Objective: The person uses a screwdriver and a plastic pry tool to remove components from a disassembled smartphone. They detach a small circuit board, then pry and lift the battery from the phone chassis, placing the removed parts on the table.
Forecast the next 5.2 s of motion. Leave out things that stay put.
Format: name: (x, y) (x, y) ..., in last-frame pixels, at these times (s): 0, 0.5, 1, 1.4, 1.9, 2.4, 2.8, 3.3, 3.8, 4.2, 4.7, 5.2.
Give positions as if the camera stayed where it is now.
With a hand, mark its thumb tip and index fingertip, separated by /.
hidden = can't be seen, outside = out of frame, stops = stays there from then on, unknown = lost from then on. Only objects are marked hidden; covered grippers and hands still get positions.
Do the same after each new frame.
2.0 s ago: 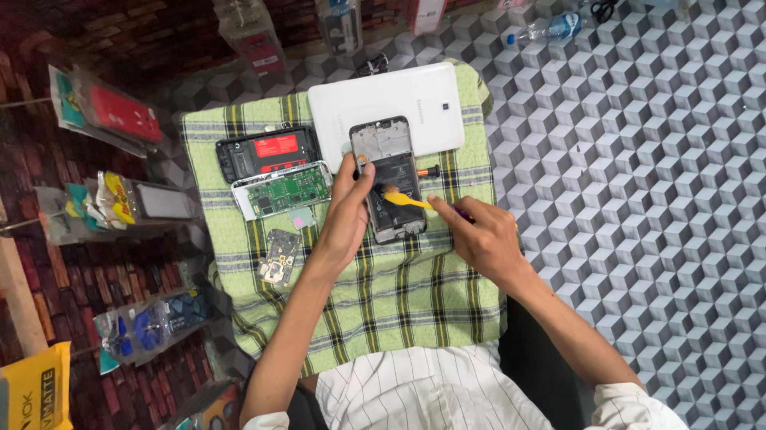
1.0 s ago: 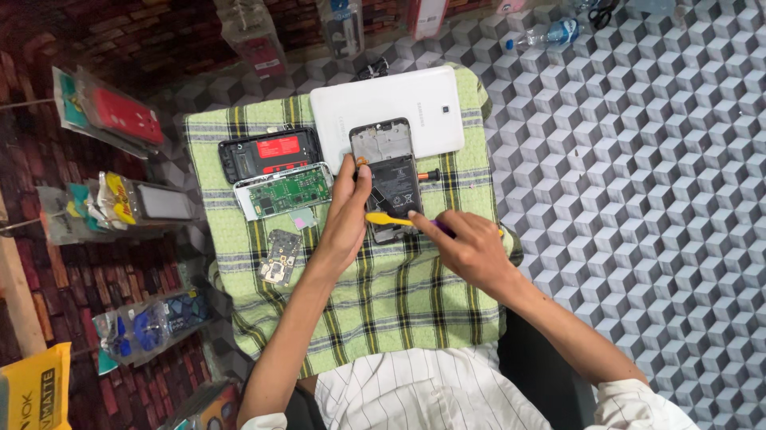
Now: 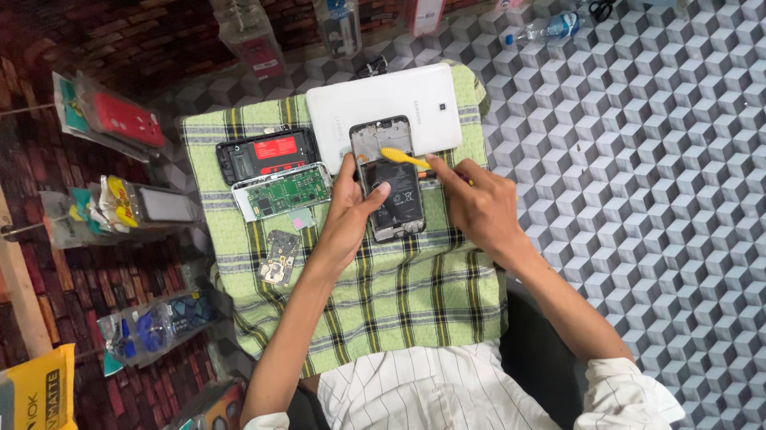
yellow and purple toothbrush: (436, 167) (440, 150) (430, 151) (451, 147) (420, 164) (454, 152) (423, 157) (439, 153) (460, 149) (428, 157) (464, 147) (439, 152)
right hand: (454, 182)/(431, 154) (470, 161)/(437, 139) (442, 151)/(420, 146) (466, 150)/(449, 144) (444, 165)/(419, 154) (463, 157)/(458, 149) (433, 159)/(426, 156) (446, 157)/(440, 152) (462, 156)/(457, 148) (435, 162)/(429, 153) (466, 152)/(459, 143) (444, 160)/(436, 148)

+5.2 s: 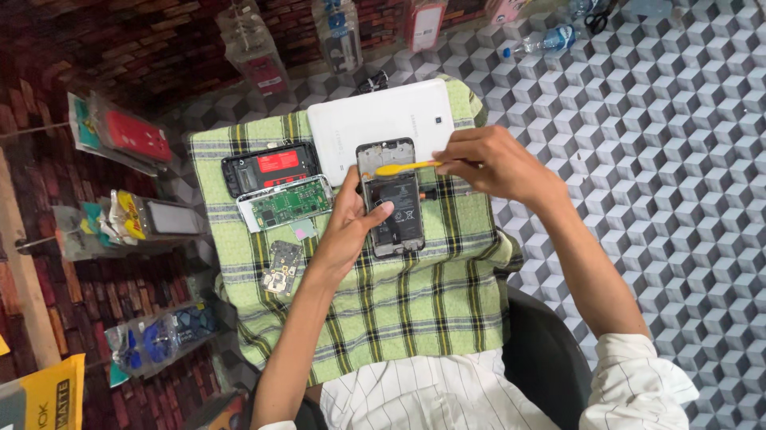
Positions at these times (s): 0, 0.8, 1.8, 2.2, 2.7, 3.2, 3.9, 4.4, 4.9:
yellow and purple toothbrush: (437, 164) (439, 165) (434, 151) (461, 151) (413, 159) (469, 152) (460, 175) (461, 195) (455, 174)
right hand: (441, 172)/(434, 160) (441, 175)/(435, 162) (435, 155)/(427, 141) (470, 151)/(458, 142) (423, 161)/(413, 149) (474, 154)/(468, 143) (461, 181)/(461, 173) (460, 201)/(460, 187) (457, 181)/(458, 172)

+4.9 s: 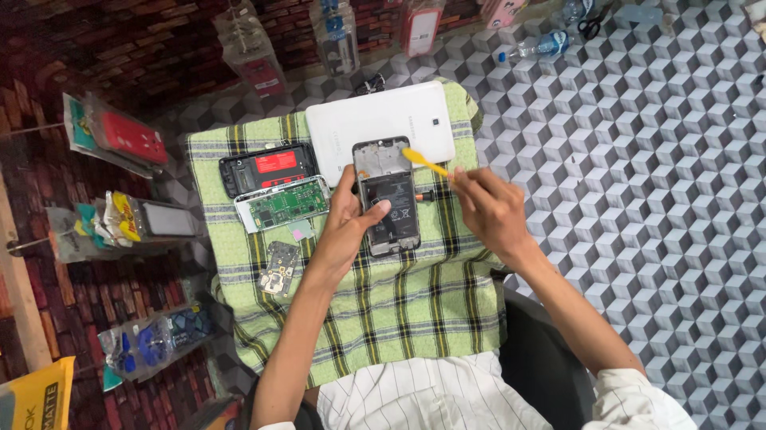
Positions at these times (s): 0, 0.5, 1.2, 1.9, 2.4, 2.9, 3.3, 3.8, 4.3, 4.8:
yellow and purple toothbrush: (452, 177) (455, 165) (437, 168) (420, 175) (433, 158) (433, 164) (430, 182) (428, 184) (443, 170) (453, 181)
left hand: (389, 207)/(355, 165) (389, 208)/(355, 167) (391, 211)/(356, 169) (389, 210)/(353, 171) (391, 213)/(365, 168) (392, 214)/(370, 166) stops
right hand: (454, 183)/(455, 175) (455, 170)/(456, 163) (438, 178)/(437, 169) (425, 178)/(421, 167) (436, 166)/(430, 152) (438, 167)/(432, 157) (434, 179)/(427, 172) (431, 186)/(428, 174) (447, 171)/(445, 170) (451, 183)/(449, 174)

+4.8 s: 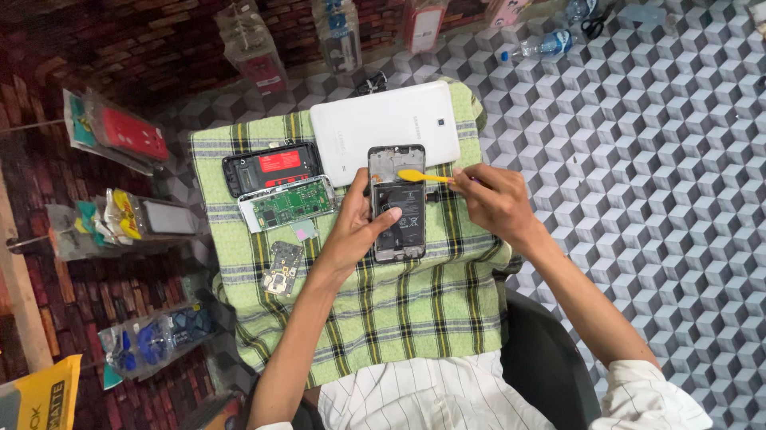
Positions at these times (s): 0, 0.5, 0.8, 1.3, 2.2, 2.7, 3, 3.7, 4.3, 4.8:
opened smartphone chassis with black battery: (397, 203) (397, 203) (395, 199) (395, 208) (431, 232) (431, 234) (417, 224) (402, 224) stops
yellow and purple toothbrush: (457, 180) (468, 169) (457, 168) (475, 173) (497, 178) (488, 184) (487, 188) (465, 198) (390, 179) (406, 173)
small dark circuit board with silver shields: (283, 269) (283, 269) (283, 269) (283, 269) (283, 269) (283, 269) (283, 269) (287, 248) (286, 262) (305, 254)
black and orange screwdriver: (432, 197) (432, 197) (432, 197) (432, 197) (432, 197) (432, 197) (432, 197) (432, 197) (432, 197) (389, 197)
left hand: (401, 213)/(375, 163) (403, 215)/(385, 165) (398, 210)/(365, 165) (397, 205)/(382, 166) (429, 229)/(419, 194) (431, 263)/(436, 197) (421, 248)/(422, 192) (327, 265)/(308, 234) (300, 273)/(278, 237) (278, 281)/(269, 244)
right hand: (455, 183)/(454, 174) (479, 172)/(467, 168) (460, 173)/(457, 165) (471, 173)/(473, 166) (496, 179)/(498, 173) (488, 185)/(489, 177) (482, 190)/(485, 184) (465, 206)/(464, 192) (409, 186)/(394, 174) (430, 189)/(415, 177)

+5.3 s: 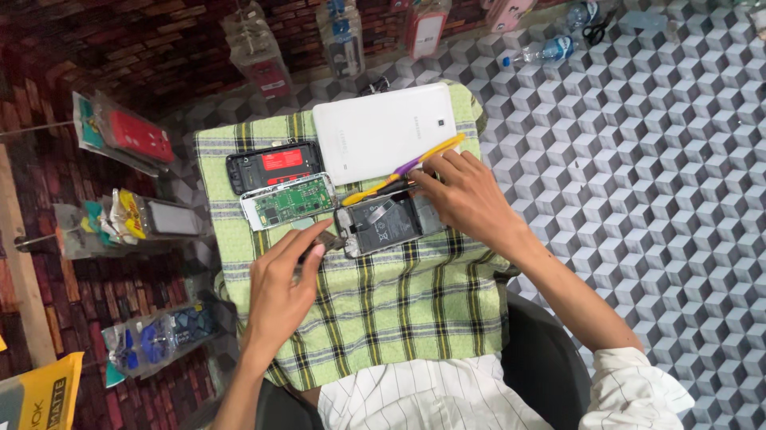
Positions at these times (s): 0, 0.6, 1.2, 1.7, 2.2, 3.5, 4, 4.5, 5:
small dark circuit board with silver shields: (326, 241) (375, 212) (389, 212) (392, 216) stops
black and orange screwdriver: (395, 188) (436, 165) (466, 191) (461, 186) (438, 183) (424, 195) (425, 187) stops
left hand: (321, 247)/(327, 219) (377, 217)/(379, 183) (396, 225)/(394, 190) (392, 237)/(402, 214) (392, 235)/(395, 206) (392, 236)/(394, 205) (392, 237)/(395, 205) (393, 236)/(392, 210) (393, 237)/(392, 212)
right hand: (429, 193)/(415, 173) (461, 175)/(458, 171) (474, 188)/(488, 194) (483, 176)/(469, 189) (430, 203)/(458, 148) (413, 224)/(442, 204) (410, 226)/(439, 209) (415, 222)/(448, 199) (417, 220)/(453, 194)

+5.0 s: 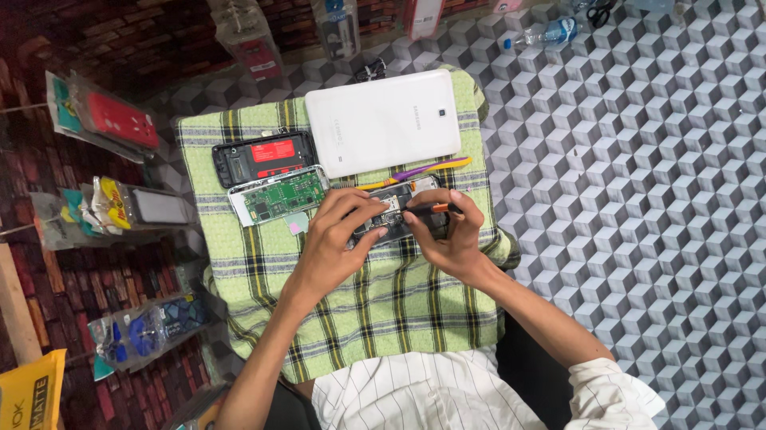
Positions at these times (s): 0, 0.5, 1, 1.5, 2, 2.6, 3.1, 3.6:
left hand: (385, 233)/(384, 208) (385, 234)/(384, 207) (380, 230)/(383, 208) outside/(491, 427) (481, 429)/(502, 422) (380, 236)/(371, 203) stops
right hand: (409, 215)/(449, 192) (415, 214)/(448, 181) (411, 220)/(446, 197) (412, 219)/(447, 196) (411, 217)/(448, 194) (415, 211)/(452, 174) (415, 208)/(449, 169) (414, 207)/(451, 165)

